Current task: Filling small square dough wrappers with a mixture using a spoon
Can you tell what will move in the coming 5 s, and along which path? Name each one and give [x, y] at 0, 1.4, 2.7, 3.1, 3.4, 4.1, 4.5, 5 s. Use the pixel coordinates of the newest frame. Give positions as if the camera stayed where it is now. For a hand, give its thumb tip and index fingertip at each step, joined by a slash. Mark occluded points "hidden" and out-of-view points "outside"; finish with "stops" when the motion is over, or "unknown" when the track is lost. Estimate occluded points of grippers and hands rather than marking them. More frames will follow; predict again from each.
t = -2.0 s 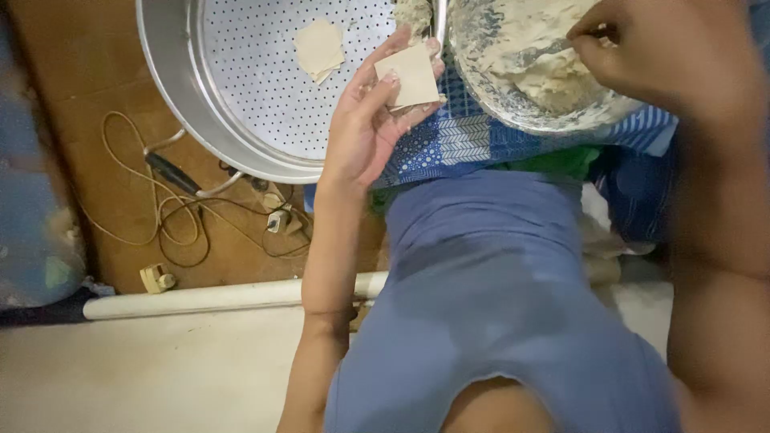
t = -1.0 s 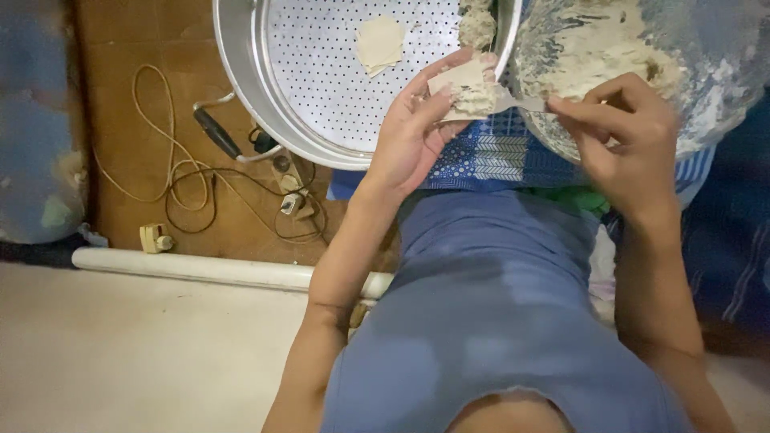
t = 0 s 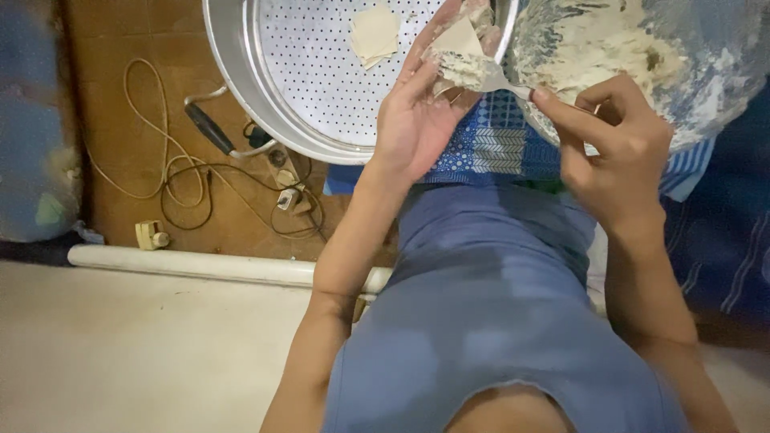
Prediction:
square dough wrapper: [457, 55] [455, 54] [456, 49] [456, 53] [439, 52] [465, 75] stops
metal fork: [522, 91] [533, 76] [533, 74] [553, 73] [638, 52] [614, 83] [613, 76] [614, 57]
left hand: [439, 59]/[448, 15] [429, 50]/[443, 14] [436, 53]/[444, 10] [437, 58]/[442, 15] [418, 55]/[423, 16] [448, 71]/[458, 33] [444, 70]/[456, 32] [438, 69]/[456, 32]
right hand: [562, 102]/[539, 94] [560, 91]/[556, 77] [564, 84]/[554, 76] [577, 80]/[574, 76] [674, 75]/[663, 50] [637, 71]/[662, 86] [627, 67]/[644, 62] [650, 60]/[646, 64]

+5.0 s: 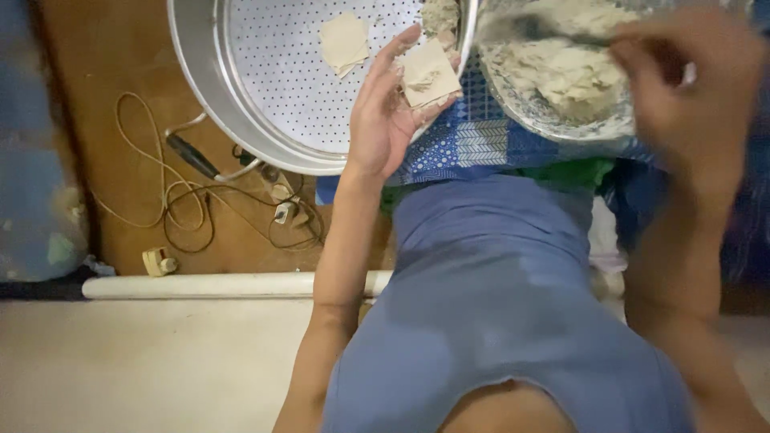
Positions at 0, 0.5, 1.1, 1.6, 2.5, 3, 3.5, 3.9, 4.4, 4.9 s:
square dough wrapper: [428, 73] [428, 87] [428, 74] [422, 67] [421, 57] [429, 65] [439, 68] [438, 67] [440, 64] [443, 71]
metal fork: [577, 37] [509, 68] [541, 58] [511, 71] [545, 45] [619, 44] [569, 58] [611, 45] [541, 56] [525, 69]
left hand: [402, 71]/[415, 32] [434, 76]/[443, 46] [424, 69]/[433, 40] [415, 63]/[416, 27] [410, 72]/[399, 25] [414, 75]/[415, 29] [425, 76]/[427, 36] [422, 73]/[428, 35] [423, 70]/[432, 32] [423, 72]/[434, 40]
right hand: [614, 36]/[609, 41] [534, 70]/[529, 61] [567, 60]/[561, 53] [533, 78]/[530, 66] [578, 59]/[571, 45] [637, 41]/[663, 43] [581, 47]/[612, 47] [633, 40]/[644, 53] [575, 59]/[569, 50] [559, 65]/[543, 62]

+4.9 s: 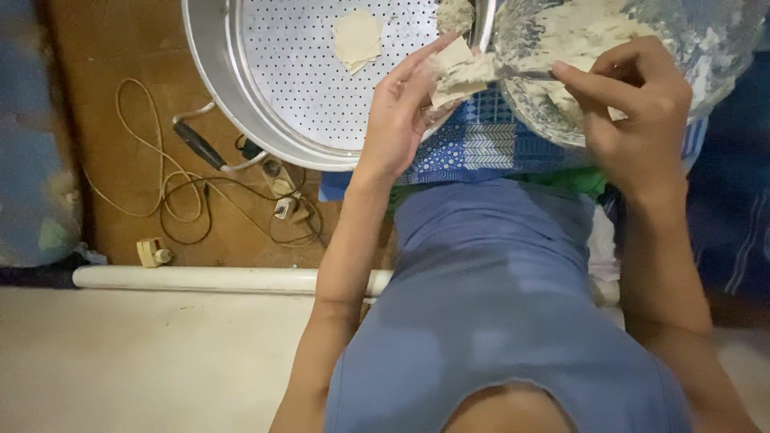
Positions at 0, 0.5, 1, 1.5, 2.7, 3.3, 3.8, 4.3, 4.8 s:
square dough wrapper: [457, 71] [444, 64] [438, 62] [441, 66] [446, 77] [447, 73] [444, 66] [438, 62] [434, 66]
metal fork: [538, 73] [554, 68] [535, 73] [524, 78] [589, 73] [592, 76] [546, 60] [533, 71] [530, 77]
left hand: [437, 71]/[450, 40] [438, 69]/[441, 35] [430, 67]/[434, 27] [435, 74]/[441, 34] [436, 78]/[448, 45] [435, 76]/[450, 42] [430, 69]/[445, 35] [422, 65]/[437, 31] [411, 66]/[442, 43]
right hand: [572, 72]/[556, 67] [583, 64]/[578, 58] [565, 75]/[560, 67] [550, 74]/[546, 72] [617, 56]/[640, 63] [604, 69]/[623, 73] [580, 74]/[568, 67] [557, 75]/[552, 68] [549, 81]/[549, 79]

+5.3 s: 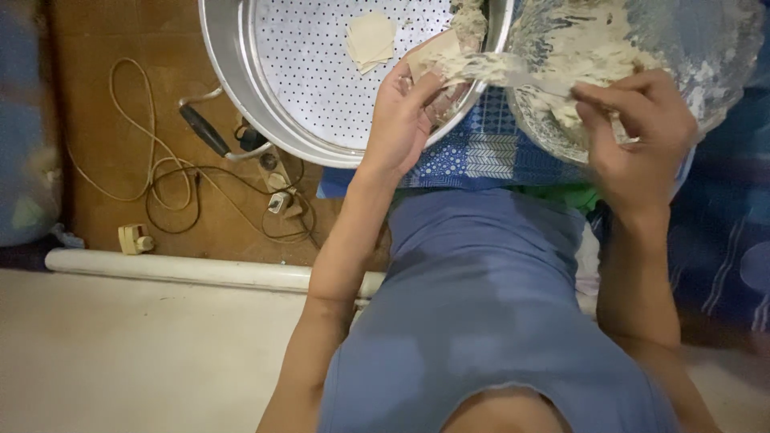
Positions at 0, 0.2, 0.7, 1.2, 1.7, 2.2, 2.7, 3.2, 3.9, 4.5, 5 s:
square dough wrapper: [439, 61] [436, 59] [442, 61] [448, 65] [447, 73] [477, 83] [469, 83] [475, 89] [464, 100] [462, 88] [458, 74]
metal fork: [553, 87] [576, 75] [567, 76] [575, 75] [632, 89] [595, 86] [604, 84] [571, 74] [563, 83] [584, 76] [579, 82]
left hand: [442, 73]/[443, 44] [446, 71]/[441, 30] [442, 72]/[446, 46] [442, 81]/[444, 46] [445, 85]/[436, 53] [472, 87]/[462, 71] [458, 85]/[464, 37] [468, 94]/[480, 72] [440, 88]/[490, 67] [469, 81]/[483, 59] [457, 70]/[461, 34]
right hand: [580, 95]/[581, 88] [607, 89]/[605, 80] [595, 83]/[592, 77] [601, 79]/[602, 72] [649, 88]/[668, 97] [624, 75]/[644, 93] [620, 74]/[637, 82] [591, 75]/[594, 78] [582, 84]/[586, 79] [604, 71]/[611, 69] [599, 87]/[607, 80]

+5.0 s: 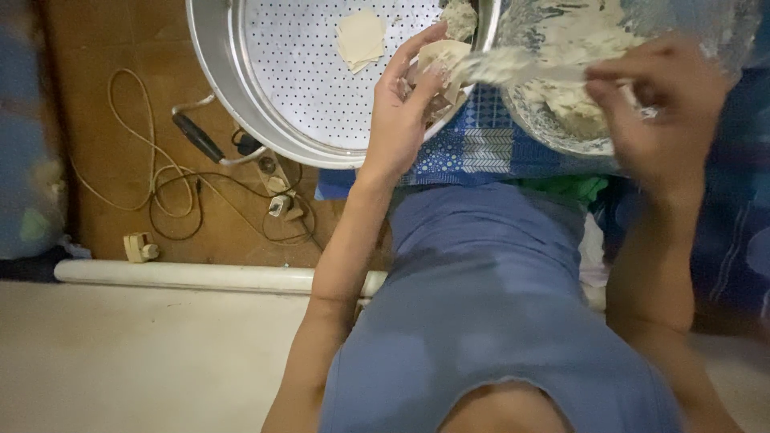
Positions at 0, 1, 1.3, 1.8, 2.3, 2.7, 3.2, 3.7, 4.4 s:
square dough wrapper: [443, 70] [422, 58] [423, 54] [425, 52] [426, 53] [421, 49] [415, 50] [420, 57] [431, 60]
metal fork: [568, 72] [592, 51] [523, 85] [529, 75] [569, 58] [516, 86] [611, 52] [635, 81] [593, 80]
left hand: [441, 66]/[444, 29] [428, 67]/[430, 45] [428, 60]/[425, 18] [400, 61]/[437, 42] [406, 60]/[424, 25] [402, 60]/[415, 18] [399, 66]/[419, 48] [397, 63]/[425, 29] [422, 76]/[428, 28]
right hand: [588, 76]/[595, 69] [614, 62]/[613, 58] [541, 90]/[546, 83] [547, 78]/[553, 71] [591, 63]/[595, 60] [534, 91]/[537, 82] [631, 64]/[633, 54] [660, 72]/[682, 88] [620, 62]/[637, 63]

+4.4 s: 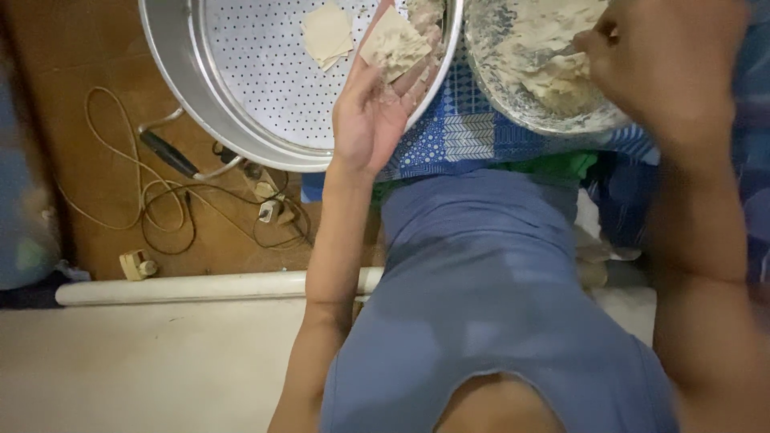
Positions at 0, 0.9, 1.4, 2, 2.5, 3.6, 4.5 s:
square dough wrapper: [395, 45] [410, 72] [414, 85] [408, 64] [393, 45] [398, 42] [394, 33]
metal fork: [568, 49] [519, 44] [499, 51] [534, 35] [529, 42] [493, 37] outside
left hand: [386, 63]/[388, 11] [384, 64]/[418, 24] [398, 49]/[440, 37] [418, 47]/outside [392, 34]/outside [382, 40]/outside [367, 35]/outside
right hand: [594, 27]/[612, 26] [550, 42]/[550, 43] [521, 47]/[520, 47] [558, 33]/[561, 26] [555, 42]/[557, 43] [516, 39]/[516, 32] outside

